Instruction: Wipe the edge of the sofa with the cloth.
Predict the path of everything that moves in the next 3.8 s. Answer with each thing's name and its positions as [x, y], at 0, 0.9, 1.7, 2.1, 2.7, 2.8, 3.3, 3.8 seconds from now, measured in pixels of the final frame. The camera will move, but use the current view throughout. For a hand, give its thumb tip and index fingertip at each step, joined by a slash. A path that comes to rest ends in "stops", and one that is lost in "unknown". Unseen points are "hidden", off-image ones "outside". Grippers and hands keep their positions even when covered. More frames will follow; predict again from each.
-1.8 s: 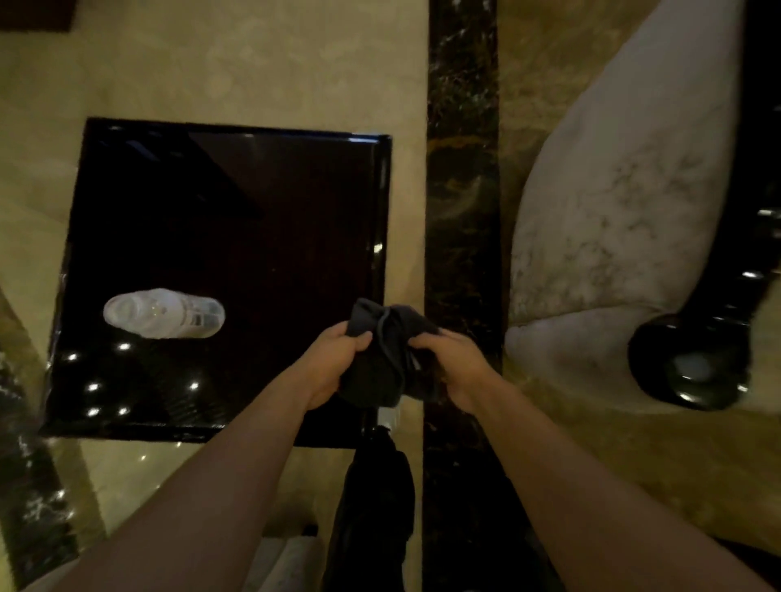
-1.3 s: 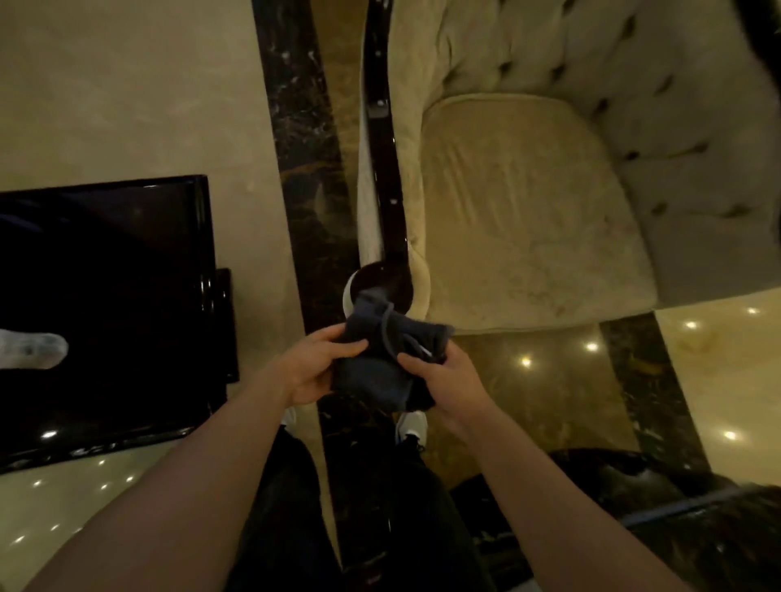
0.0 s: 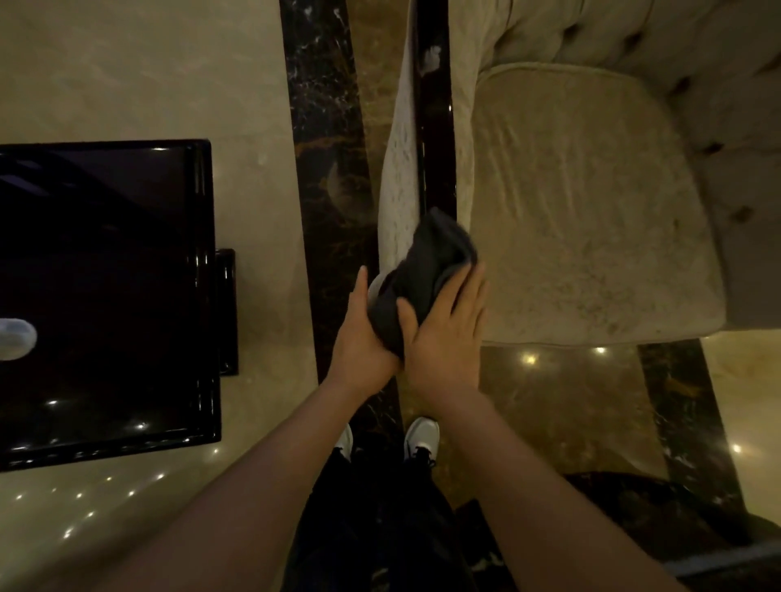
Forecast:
dark gray cloth: [422, 276] [445, 98] outside outside outside outside outside outside
left hand: [423, 337]/[372, 267] [486, 206]/[398, 155] outside outside outside outside outside outside
right hand: [402, 298]/[463, 266] [413, 71]/[452, 6] outside outside outside outside outside outside

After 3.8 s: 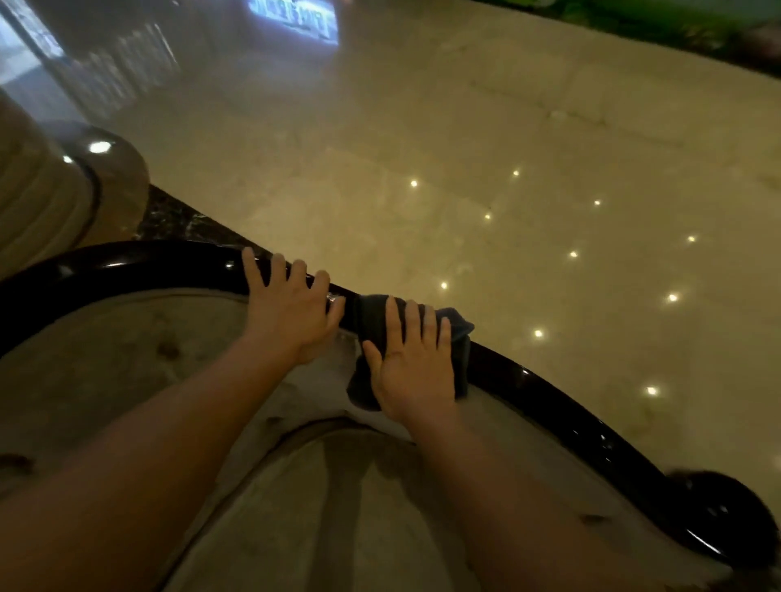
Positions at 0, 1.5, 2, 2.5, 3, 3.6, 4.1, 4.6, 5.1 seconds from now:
dark gray cloth: [410, 345] [734, 525] [723, 516] [601, 440] [633, 462] [567, 413] [240, 272] [231, 272] outside
left hand: [341, 297]/[317, 273] [660, 449]/[598, 429] [635, 428]/[575, 392] [508, 375]/[470, 344] [446, 344]/[414, 318] [325, 295]/[299, 274] [151, 261]/[126, 244] outside outside
right hand: [368, 338]/[394, 296] [719, 494]/[725, 459] [694, 472]/[688, 447] [552, 391]/[565, 384] [557, 422]/[593, 410] [488, 385]/[529, 357] [182, 299]/[179, 236] [159, 263]/[187, 225] outside

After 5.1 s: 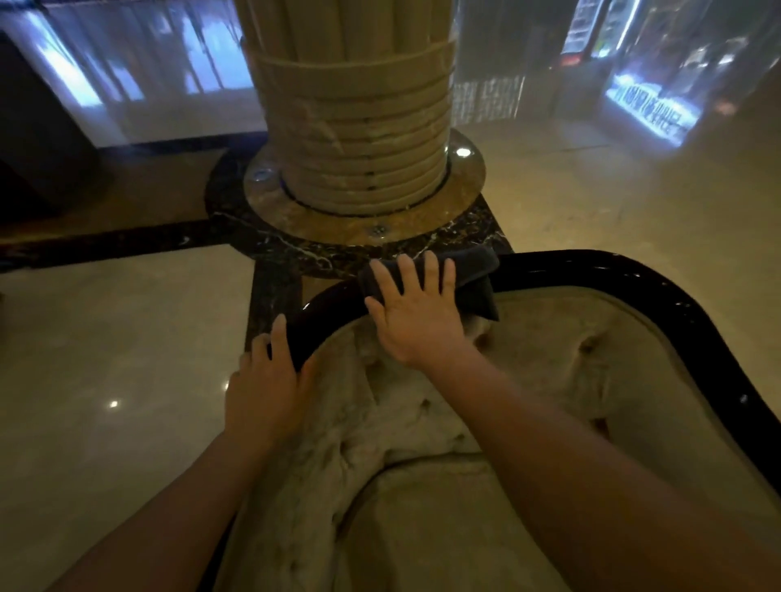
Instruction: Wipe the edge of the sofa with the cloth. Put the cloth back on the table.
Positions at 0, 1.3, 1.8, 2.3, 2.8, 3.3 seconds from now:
dark gray cloth: [433, 283] outside outside outside hidden hidden
left hand: [317, 353]/[280, 319] outside outside outside unknown
right hand: [372, 295]/[378, 259] outside outside outside unknown

